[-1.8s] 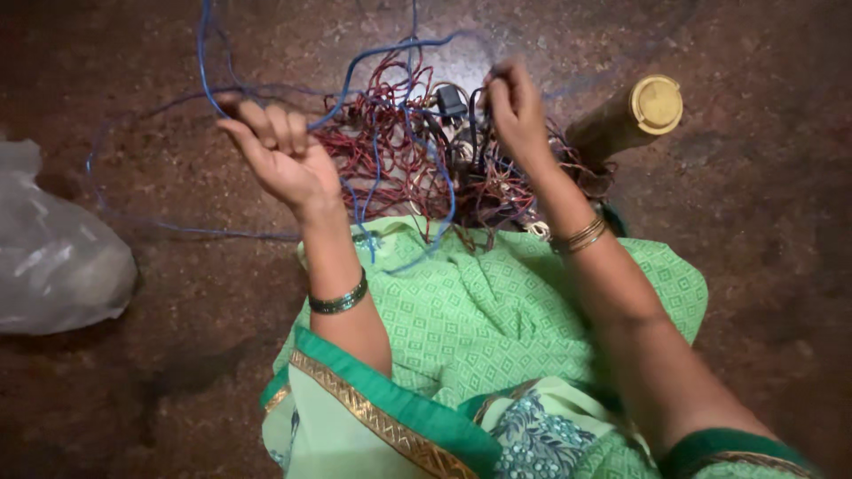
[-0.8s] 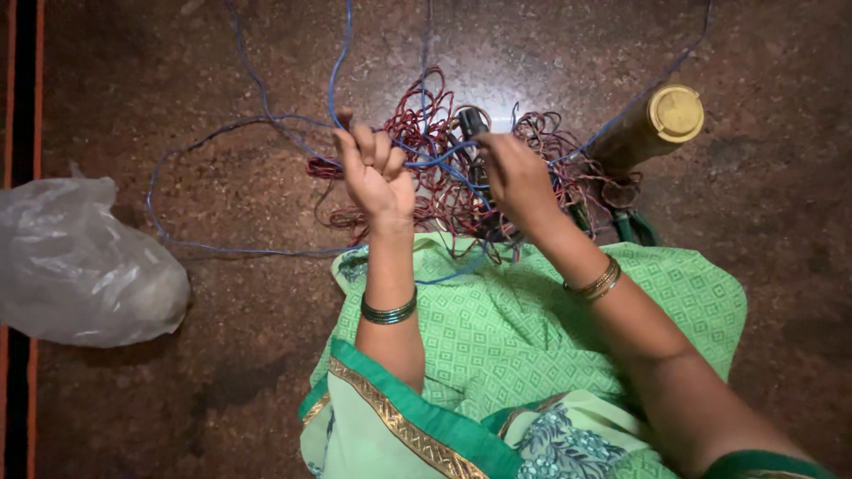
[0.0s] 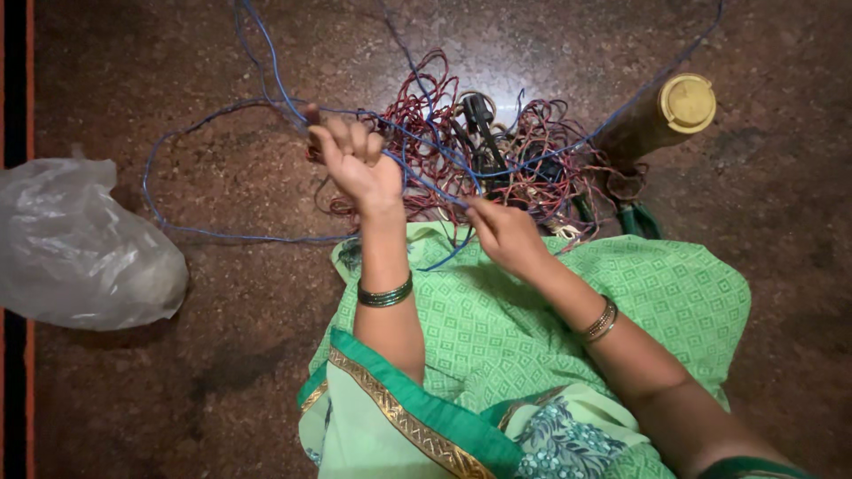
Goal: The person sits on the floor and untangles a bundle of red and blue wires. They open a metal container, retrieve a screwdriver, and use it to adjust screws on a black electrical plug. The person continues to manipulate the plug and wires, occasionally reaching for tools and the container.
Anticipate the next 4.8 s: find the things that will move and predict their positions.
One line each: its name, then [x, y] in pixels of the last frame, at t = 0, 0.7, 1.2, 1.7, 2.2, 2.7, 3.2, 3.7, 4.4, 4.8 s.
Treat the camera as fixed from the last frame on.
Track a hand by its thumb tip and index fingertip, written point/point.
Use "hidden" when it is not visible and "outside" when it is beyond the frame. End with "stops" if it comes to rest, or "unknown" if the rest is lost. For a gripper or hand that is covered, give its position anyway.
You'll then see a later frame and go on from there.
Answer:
blue wire: [403, 166] [441, 155] [432, 142] [421, 151] [436, 152] [427, 170] [437, 153] [445, 146] [431, 145] [424, 144]
left hand: [310, 129]/[312, 105] [370, 111]/[395, 102] [370, 111]/[386, 105] [330, 115]/[368, 113] [354, 131]/[386, 138] [327, 125]/[363, 126] [346, 121]/[379, 103] [415, 110]/[421, 90] [367, 109]/[385, 90] [335, 108]/[343, 88]
right hand: [468, 214]/[462, 200] [491, 152]/[471, 157] [451, 209]/[449, 200] [494, 179]/[491, 170] [460, 226]/[458, 208] [488, 205]/[483, 188] [487, 201]/[475, 201] [521, 192]/[505, 191] [500, 192]/[495, 188] [539, 171]/[505, 174]

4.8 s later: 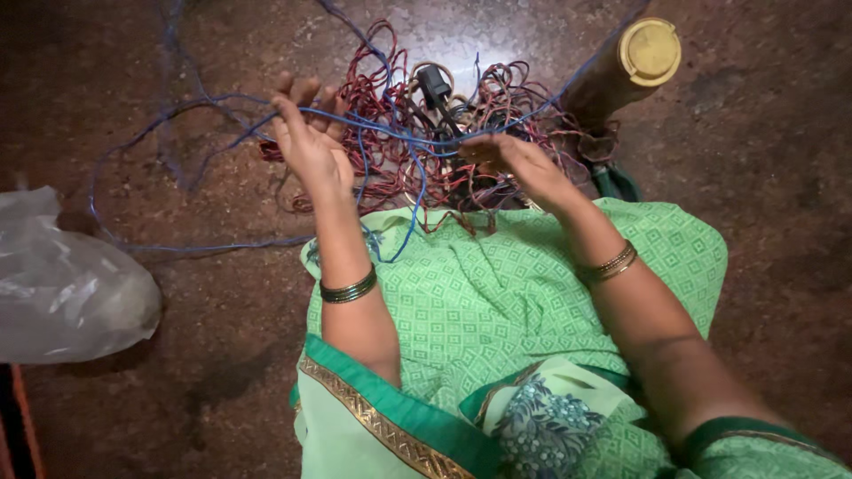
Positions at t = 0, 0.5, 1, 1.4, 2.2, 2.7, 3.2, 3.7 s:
blue wire: [379, 129] [383, 135] [416, 153] [407, 169] [405, 158] [412, 155] [393, 165] [396, 169]
left hand: [276, 103]/[283, 79] [299, 113]/[306, 83] [333, 121]/[354, 104] [333, 114]/[351, 111] [334, 115]/[350, 103] [331, 115]/[350, 95] [298, 117]/[310, 96] [304, 117]/[319, 98]
right hand: [504, 142]/[471, 148] [497, 134]/[491, 110] [475, 174]/[457, 146] [463, 216]/[438, 197] [445, 191]/[422, 167] [445, 191]/[433, 167] [466, 168]/[455, 139] [439, 194]/[425, 201]

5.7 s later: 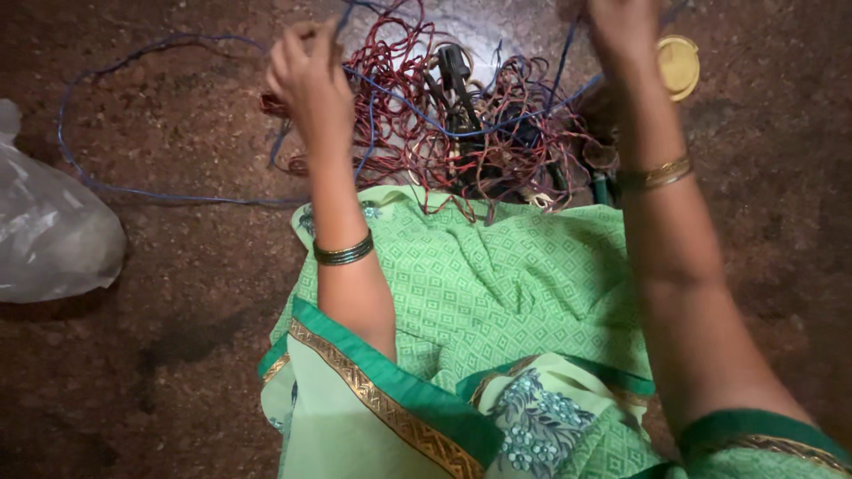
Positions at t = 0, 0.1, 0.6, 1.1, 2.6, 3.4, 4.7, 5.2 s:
blue wire: [393, 98] [393, 94] [433, 120] [422, 50] [375, 40] [357, 84] [381, 98] [381, 98]
black electrical plug: [453, 64] [453, 64] [453, 64] [453, 64] [453, 64] [453, 64] [515, 108] [494, 110]
left hand: [337, 52]/[335, 24] [350, 63]/[343, 41] [410, 113]/[406, 69] [401, 63]/[400, 47] [379, 37]/[381, 45] [399, 53]/[390, 51] [467, 81]/[487, 84] [452, 85]/[491, 92]

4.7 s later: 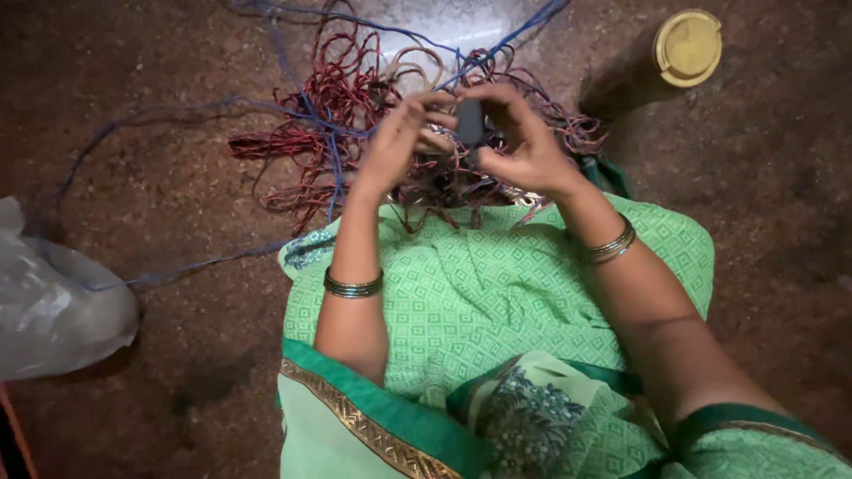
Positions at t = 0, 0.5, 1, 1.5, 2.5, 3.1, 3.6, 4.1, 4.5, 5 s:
tangled bundle of red wires: [413, 136] [413, 136] [413, 136] [413, 136] [425, 139] [422, 134] [436, 135] [445, 132] stops
black electrical plug: [467, 121] [444, 128] [402, 107] [396, 99] [392, 99] [368, 82] [388, 94] [416, 123] [393, 123] [394, 131]
tall cylindrical container: [631, 75] [631, 75] [631, 75] [631, 75] [631, 75] [631, 75] [631, 75] [643, 84] [642, 86] [656, 103]
round yellow lid: [688, 48] [688, 48] [688, 48] [688, 48] [688, 48] [688, 48] [688, 48] [710, 43] [751, 44] [791, 55]
left hand: [412, 102]/[441, 96] [400, 108]/[445, 104] [408, 101]/[405, 95] [387, 89]/[389, 84] [379, 88]/[384, 81] [373, 88]/[353, 69] [395, 99]/[379, 77] [424, 130]/[408, 98] [416, 138]/[384, 91] [622, 117]/[600, 56]
right hand: [479, 154]/[473, 98] [463, 159]/[483, 80] [585, 93]/[584, 74] [554, 154]/[556, 140] [530, 138]/[535, 114] [553, 134]/[571, 104] [544, 141]/[531, 131] [637, 54]/[673, 19] [580, 85]/[614, 21] [582, 77]/[619, 34]

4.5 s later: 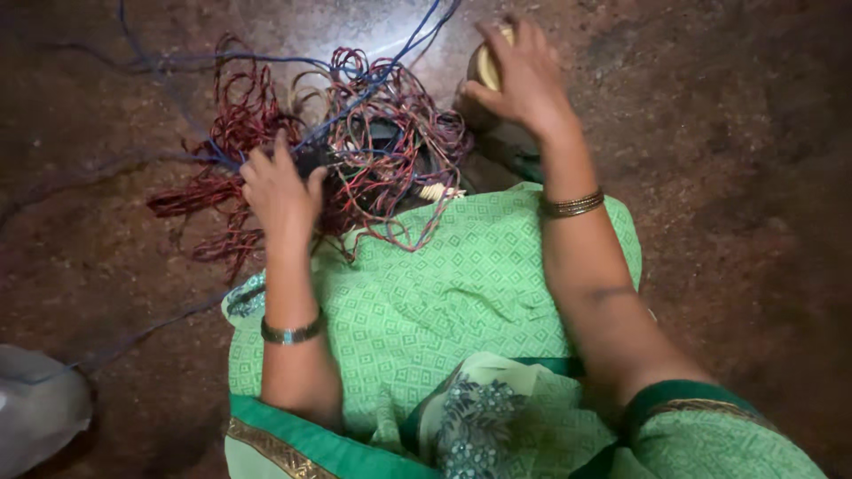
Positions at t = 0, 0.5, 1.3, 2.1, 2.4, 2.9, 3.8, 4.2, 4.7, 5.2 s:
tall cylindrical container: [485, 96] [511, 106] [477, 153] [464, 155] [476, 142] [474, 145] [472, 154] stops
round yellow lid: [499, 61] [521, 65] [487, 106] [474, 120] [479, 99] [483, 113] [481, 126] stops
left hand: [330, 173]/[285, 136] [520, 113]/[483, 60] [490, 131]/[455, 85] [495, 134]/[470, 82] [499, 143]/[458, 76] [495, 151]/[462, 87] stops
right hand: [467, 92]/[482, 27] [467, 85]/[491, 37] [436, 121]/[455, 71] [460, 143]/[448, 98] [449, 113]/[472, 56] [468, 145]/[459, 76] [483, 159]/[449, 98] [478, 159]/[450, 98] [482, 161]/[451, 96] [486, 159]/[447, 99]

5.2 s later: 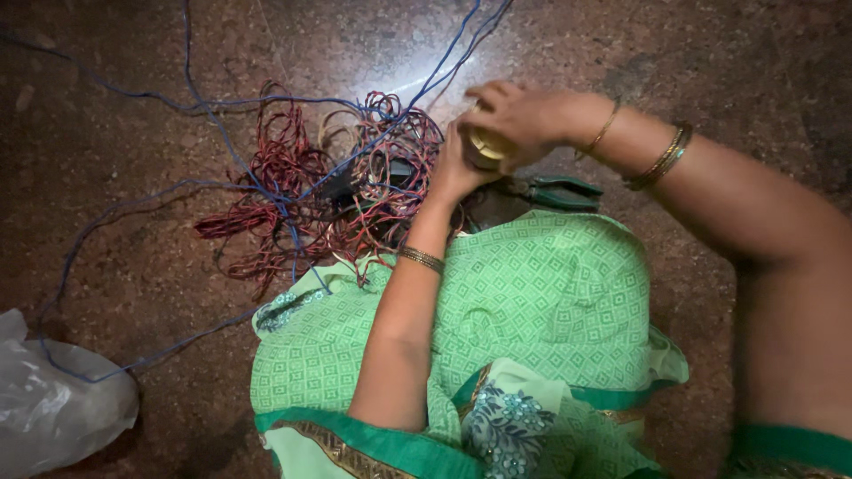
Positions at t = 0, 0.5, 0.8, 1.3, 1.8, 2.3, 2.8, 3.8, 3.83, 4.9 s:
tall cylindrical container: [482, 162] [478, 159] [480, 162] [478, 160] [479, 162] [480, 162] [489, 141] [466, 147] [462, 145] [487, 131]
round yellow lid: [491, 138] [490, 133] [488, 133] [489, 132] [489, 134] [489, 136] [555, 92] [542, 123] stops
red-handled screwdriver: hidden hidden hidden hidden hidden hidden [488, 136] hidden hidden [416, 120]
left hand: [503, 168]/[471, 113] [505, 165]/[472, 110] [503, 170]/[471, 115] [503, 167]/[470, 111] [503, 170]/[470, 111] [503, 172]/[471, 111] [504, 168]/[468, 109] [485, 163]/[454, 110] [479, 165]/[452, 115] [356, 197]/[330, 175]
right hand: [495, 173]/[458, 119] [490, 174]/[459, 108] [488, 166]/[460, 124] [484, 169]/[466, 128] [491, 176]/[457, 127] [497, 166]/[463, 136] [549, 91]/[562, 51] [471, 127]/[472, 114] [471, 127]/[470, 113] [434, 113]/[444, 94]

